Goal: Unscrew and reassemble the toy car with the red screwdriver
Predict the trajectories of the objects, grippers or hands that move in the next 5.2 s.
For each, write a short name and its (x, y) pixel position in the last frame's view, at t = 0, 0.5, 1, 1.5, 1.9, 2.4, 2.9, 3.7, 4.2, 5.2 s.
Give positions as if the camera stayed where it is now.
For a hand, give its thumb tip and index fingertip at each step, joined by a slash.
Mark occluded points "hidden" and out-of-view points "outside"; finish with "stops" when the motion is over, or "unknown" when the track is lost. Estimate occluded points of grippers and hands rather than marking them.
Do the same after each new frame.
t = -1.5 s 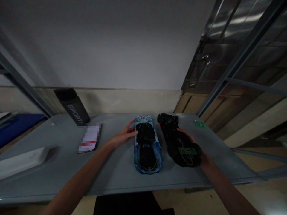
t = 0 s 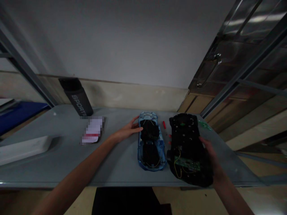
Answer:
black toy car chassis: (188, 148) (156, 140) (154, 144) (155, 135) stops
left hand: (143, 129)/(141, 116) (143, 128)/(141, 116) (141, 127)/(141, 117) (141, 127)/(140, 116) (139, 127)/(138, 116) (139, 126)/(138, 116) (141, 125)/(139, 116) (141, 126)/(140, 116) (141, 126)/(141, 116) (135, 125)/(135, 117)
right hand: (195, 134)/(177, 137) (149, 124)/(154, 112) (141, 129)/(152, 116) (159, 122)/(156, 114) (163, 126)/(162, 128) (184, 132)/(182, 134) (192, 143)/(190, 146) (163, 131)/(163, 134) (157, 129)/(159, 129) (158, 139)/(159, 140)

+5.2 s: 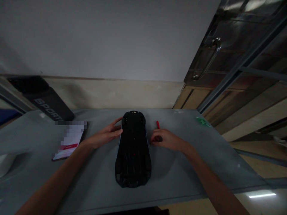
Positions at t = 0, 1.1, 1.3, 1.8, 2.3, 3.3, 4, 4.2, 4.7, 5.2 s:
red screwdriver: (158, 127) (158, 127) (158, 127) (157, 122) (162, 117) (158, 122) (158, 122) (160, 126) stops
left hand: (123, 130)/(125, 118) (131, 134)/(131, 118) (131, 134)/(131, 118) (132, 138)/(133, 118) (132, 138)/(132, 118) (130, 133)/(131, 118) stops
right hand: (150, 143)/(152, 145) (129, 138)/(129, 139) (130, 137)/(129, 138) (155, 124)/(154, 121) (161, 114)/(159, 110) (158, 122)/(155, 119) (157, 123)/(153, 119) (155, 123)/(150, 121) stops

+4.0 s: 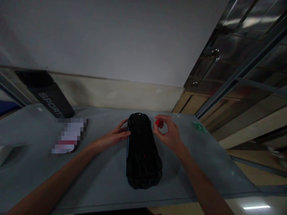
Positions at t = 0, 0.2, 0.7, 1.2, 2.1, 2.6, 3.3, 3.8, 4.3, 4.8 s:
red screwdriver: (158, 124) (160, 128) (159, 127) (158, 127) (158, 128) (158, 123) (140, 133) (131, 130) stops
right hand: (156, 125)/(153, 121) (155, 124)/(150, 122) (155, 125)/(147, 121) (154, 125)/(148, 121) (155, 128)/(147, 123) (154, 120)/(154, 123) (135, 130)/(136, 133) (129, 128)/(128, 130) (126, 129)/(123, 129) (127, 130)/(124, 130)

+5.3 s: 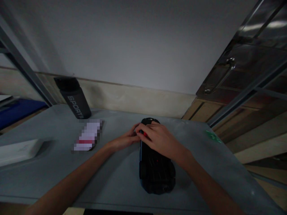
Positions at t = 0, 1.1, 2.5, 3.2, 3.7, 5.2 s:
left hand: (142, 138)/(145, 125) (144, 138)/(144, 124) (132, 125)/(133, 121) (134, 127)/(134, 124) (133, 130)/(137, 130) (135, 131)/(138, 131)
right hand: (141, 134)/(138, 135) (143, 136)/(139, 136) (160, 128)/(157, 129) stops

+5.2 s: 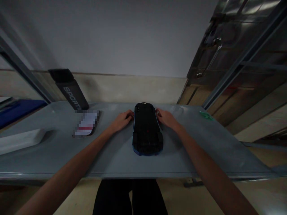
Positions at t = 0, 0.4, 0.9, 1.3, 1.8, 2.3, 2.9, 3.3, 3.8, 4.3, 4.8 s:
left hand: (131, 118)/(134, 118) (131, 118)/(134, 118) (131, 118)/(134, 118) (131, 118)/(134, 118) (131, 118)/(134, 118) (131, 118)/(134, 118) (131, 118)/(134, 118) (131, 118)/(134, 118) (131, 118)/(134, 118) (131, 115)/(134, 116) (136, 114)/(134, 108)
right hand: (156, 114)/(154, 114) (156, 115)/(154, 114) (156, 115)/(154, 114) (156, 115)/(154, 115) (156, 115)/(154, 115) (155, 115)/(154, 115) (156, 116)/(154, 115) (155, 116)/(154, 115) (155, 116)/(154, 115) (156, 118)/(154, 115) (162, 101)/(161, 100)

